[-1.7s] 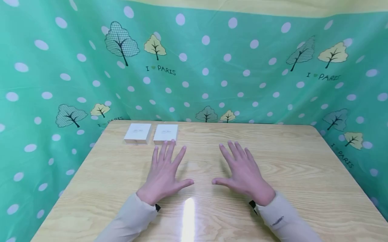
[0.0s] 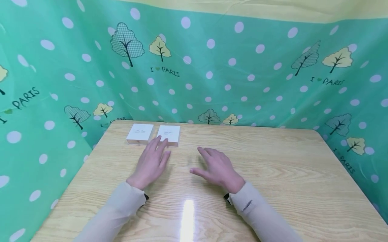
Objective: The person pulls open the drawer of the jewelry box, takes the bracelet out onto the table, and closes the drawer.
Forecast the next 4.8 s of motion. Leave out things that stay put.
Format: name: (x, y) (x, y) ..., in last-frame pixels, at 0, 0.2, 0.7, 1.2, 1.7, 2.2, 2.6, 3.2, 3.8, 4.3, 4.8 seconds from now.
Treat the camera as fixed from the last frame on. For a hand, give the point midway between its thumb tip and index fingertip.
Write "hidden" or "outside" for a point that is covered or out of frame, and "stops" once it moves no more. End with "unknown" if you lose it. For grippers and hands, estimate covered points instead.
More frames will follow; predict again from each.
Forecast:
left hand: (165, 146) (164, 144) (161, 139) (160, 136) (159, 133) (159, 131) (159, 130) (161, 129) stops
right hand: (192, 159) (191, 159) (186, 155) (182, 151) (179, 147) (175, 144) stops

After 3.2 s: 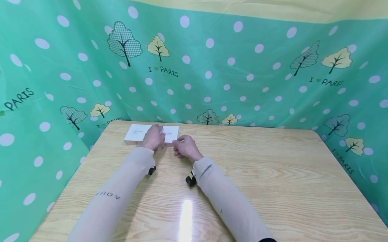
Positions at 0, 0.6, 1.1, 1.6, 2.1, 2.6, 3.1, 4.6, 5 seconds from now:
white jewelry box with sliding drawer: (169, 135) (169, 135) (169, 135) (169, 136) (170, 136) (170, 137) (169, 138) (171, 143) (172, 143)
right hand: (172, 142) (173, 144) (173, 144) (173, 145) (174, 145) (175, 145) (176, 146) (179, 148) (180, 148)

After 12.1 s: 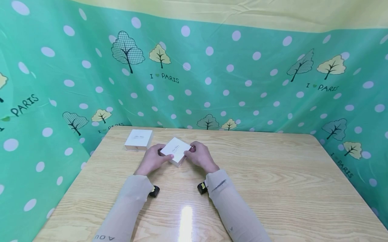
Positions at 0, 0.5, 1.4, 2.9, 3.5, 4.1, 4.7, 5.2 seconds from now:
white jewelry box with sliding drawer: (176, 151) (177, 151) (179, 151) (181, 151) (182, 151) (183, 151) stops
left hand: (166, 151) (167, 152) (170, 153) (172, 153) (173, 153) (174, 153) stops

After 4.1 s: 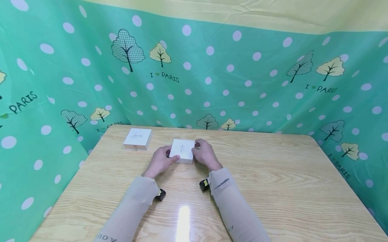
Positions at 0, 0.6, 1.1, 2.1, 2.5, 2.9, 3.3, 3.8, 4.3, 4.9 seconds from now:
right hand: (192, 145) (193, 145) (195, 145) (199, 148) (196, 154) stops

